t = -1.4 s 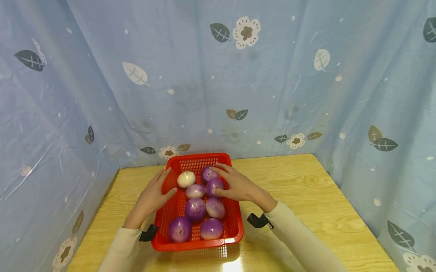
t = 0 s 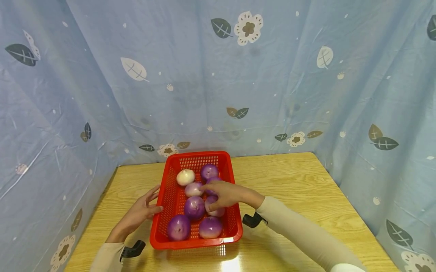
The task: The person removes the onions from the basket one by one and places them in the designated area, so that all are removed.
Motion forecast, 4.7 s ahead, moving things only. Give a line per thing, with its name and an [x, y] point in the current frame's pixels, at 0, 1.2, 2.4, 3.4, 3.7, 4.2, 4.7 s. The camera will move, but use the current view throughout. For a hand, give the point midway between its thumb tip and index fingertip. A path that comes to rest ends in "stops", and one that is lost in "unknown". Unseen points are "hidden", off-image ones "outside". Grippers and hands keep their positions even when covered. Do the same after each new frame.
pale purple and white onion: [215, 207] [215, 208] [208, 191] [238, 164] [243, 161] [247, 163] [245, 167]
right hand: [204, 201] [206, 209] [205, 193] [238, 162] [244, 159] [248, 160] [245, 164]

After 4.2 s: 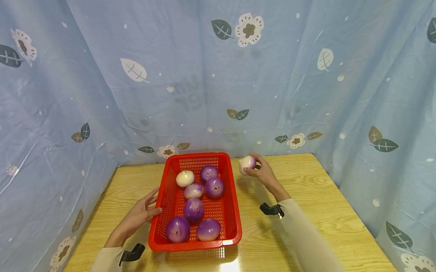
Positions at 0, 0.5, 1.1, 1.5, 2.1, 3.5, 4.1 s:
pale purple and white onion: [247, 165] [245, 169] [244, 173] stops
right hand: [248, 163] [246, 166] [248, 172] [250, 170] [256, 159] [219, 179] [204, 199]

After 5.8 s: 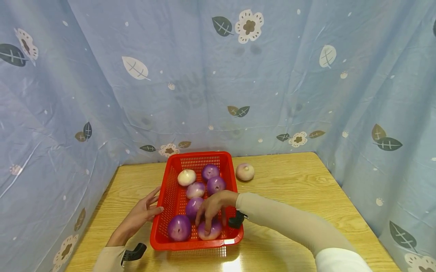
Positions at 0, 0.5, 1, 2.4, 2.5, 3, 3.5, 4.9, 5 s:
purple and white onion: [210, 229] [209, 230] [203, 223] [219, 182] [223, 180] [236, 172] [252, 166] [270, 165] [269, 166]
right hand: [202, 232] [205, 235] [201, 227] [220, 180] [224, 178] [240, 169] [258, 164] [272, 162] [270, 163]

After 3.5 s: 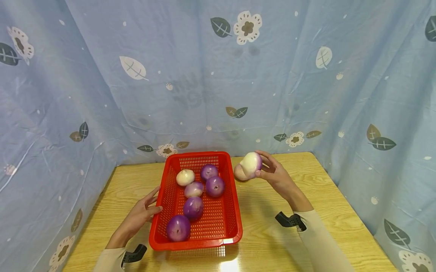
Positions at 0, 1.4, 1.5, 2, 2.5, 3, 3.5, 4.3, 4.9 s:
purple and white onion: [251, 165] [268, 164] [267, 165] [263, 167] [261, 169] [260, 169] [258, 166] stops
right hand: [257, 163] [270, 161] [268, 163] [263, 165] [261, 167] [261, 166] [263, 159] [258, 157] [236, 164]

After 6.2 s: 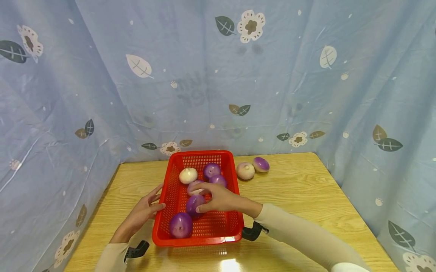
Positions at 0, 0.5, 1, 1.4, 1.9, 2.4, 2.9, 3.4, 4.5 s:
deep purple onion with white underside: [196, 206] [195, 206] [196, 207] [197, 211] [198, 211] [198, 203] [204, 194] [212, 187] [240, 172]
right hand: [192, 203] [192, 206] [191, 209] [193, 215] [192, 215] [194, 207] [199, 195] [208, 185] [239, 170]

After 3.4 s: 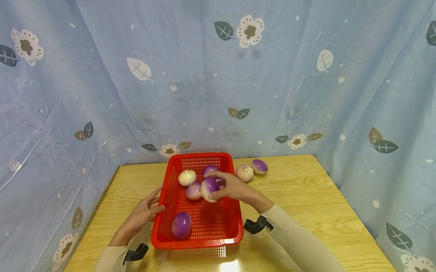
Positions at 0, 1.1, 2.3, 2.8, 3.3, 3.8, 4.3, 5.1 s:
deep purple onion with white underside: [211, 190] [238, 174] [271, 169] [277, 171] [277, 174] [276, 175] stops
right hand: [207, 187] [238, 172] [271, 166] [277, 167] [277, 170] [275, 172] [274, 172] [278, 171]

